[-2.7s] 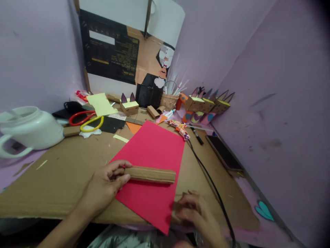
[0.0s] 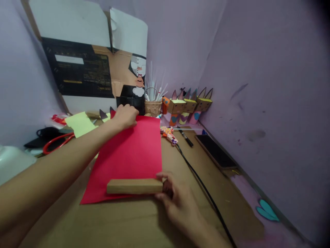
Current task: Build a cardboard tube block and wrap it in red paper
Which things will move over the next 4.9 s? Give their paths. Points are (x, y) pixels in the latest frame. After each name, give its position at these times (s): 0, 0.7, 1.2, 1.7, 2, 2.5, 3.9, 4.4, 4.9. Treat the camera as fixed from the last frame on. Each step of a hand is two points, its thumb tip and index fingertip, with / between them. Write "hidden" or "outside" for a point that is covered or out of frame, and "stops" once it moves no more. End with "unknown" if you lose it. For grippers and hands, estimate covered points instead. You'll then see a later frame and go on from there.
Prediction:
long brown cardboard tube: (136, 186) (141, 185) (140, 182) (132, 185) (135, 183) (133, 183) (134, 193) (133, 202) (134, 202)
red paper sheet: (131, 155) (126, 155) (125, 154) (125, 155) (123, 154) (124, 155) (128, 165) (128, 173) (128, 173)
left hand: (136, 117)/(134, 120) (126, 195)/(136, 183) (125, 193)/(135, 177) (106, 194)/(103, 202) (107, 195)/(103, 203) (107, 189)/(100, 201) (123, 165)/(130, 161) (148, 151)/(155, 151) (151, 150)/(158, 147)
right hand: (161, 200)/(155, 181) (158, 191)/(155, 173) (154, 187)/(154, 177) (155, 189)/(151, 179) (155, 189)/(153, 177) (152, 193)/(151, 180) (156, 195)/(153, 189) (156, 205)/(150, 198) (156, 205)/(153, 199)

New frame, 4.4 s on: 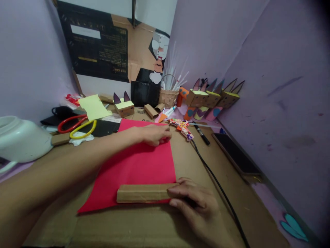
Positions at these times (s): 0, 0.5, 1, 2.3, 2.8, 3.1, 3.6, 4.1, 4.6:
long brown cardboard tube: (147, 193) (147, 192) (147, 191) (145, 195) (145, 198) (147, 200) (147, 201) (152, 197) (152, 197)
red paper sheet: (140, 162) (140, 161) (137, 157) (139, 158) (149, 163) (142, 166) (141, 164) (143, 163) (143, 160)
left hand: (161, 141)/(167, 143) (165, 142)/(172, 139) (102, 206)/(100, 203) (119, 202)/(116, 204) (148, 158)/(150, 156) (154, 131)/(156, 129) (153, 127)/(151, 128) stops
right hand: (171, 199)/(167, 193) (170, 199)/(167, 192) (171, 196)/(167, 189) (171, 200)/(167, 194) (171, 204)/(167, 198) (173, 205)/(169, 198) (173, 208)/(170, 197) (178, 207)/(173, 196) (178, 204)/(171, 193)

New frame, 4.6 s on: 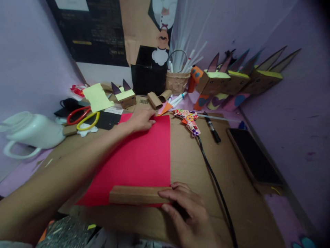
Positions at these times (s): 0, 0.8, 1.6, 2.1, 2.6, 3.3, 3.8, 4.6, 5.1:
long brown cardboard tube: (140, 195) (151, 195) (150, 200) (151, 202) (149, 199) (149, 202) (143, 197) (142, 200) (142, 201)
red paper sheet: (138, 156) (136, 159) (138, 160) (137, 159) (136, 159) (137, 159) stops
left hand: (154, 121)/(154, 119) (141, 195)/(149, 190) (140, 203)/(152, 193) (141, 204)/(152, 194) (143, 197)/(152, 191) (141, 200)/(149, 198) (95, 209)/(103, 197) (114, 200)/(115, 195) (118, 197)/(106, 210)
right hand: (167, 204)/(160, 194) (167, 212)/(170, 188) (167, 219)/(169, 221) (169, 217)/(176, 216) (169, 228)/(164, 222) (168, 217)/(163, 222) (168, 215)/(165, 220) (166, 219)/(164, 227) (167, 218)/(164, 229)

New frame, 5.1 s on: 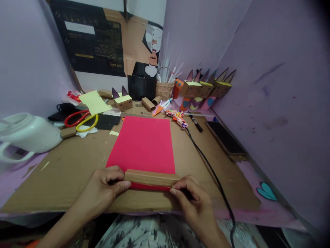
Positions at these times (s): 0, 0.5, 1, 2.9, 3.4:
colorful patterned glue gun: (178, 118) (178, 118) (178, 118) (178, 106) (179, 114)
left hand: (130, 179)/(120, 193) (127, 186)/(114, 201) (129, 186)/(122, 195) (127, 186)/(124, 198) (128, 188)/(125, 197)
right hand: (174, 187)/(174, 195) (174, 188)/(170, 179) (174, 183)/(170, 175) (175, 118)/(178, 115) (186, 120)/(176, 123)

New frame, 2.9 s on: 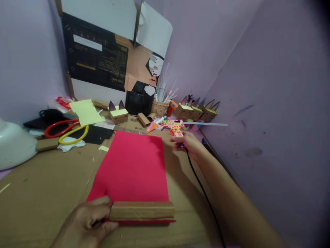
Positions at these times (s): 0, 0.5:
colorful patterned glue gun: (174, 127) (176, 137)
right hand: (171, 138)/(174, 136) (183, 143)/(174, 145)

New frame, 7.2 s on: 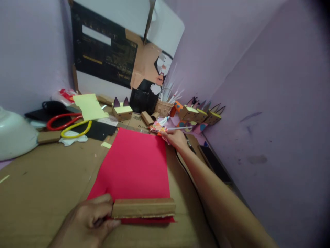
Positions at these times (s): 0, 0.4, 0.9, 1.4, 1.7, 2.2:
right hand: (162, 131)/(166, 136) (183, 218)/(184, 187) (162, 236)/(169, 185) (160, 223)/(167, 186) (160, 220)/(169, 185) (160, 217)/(170, 187)

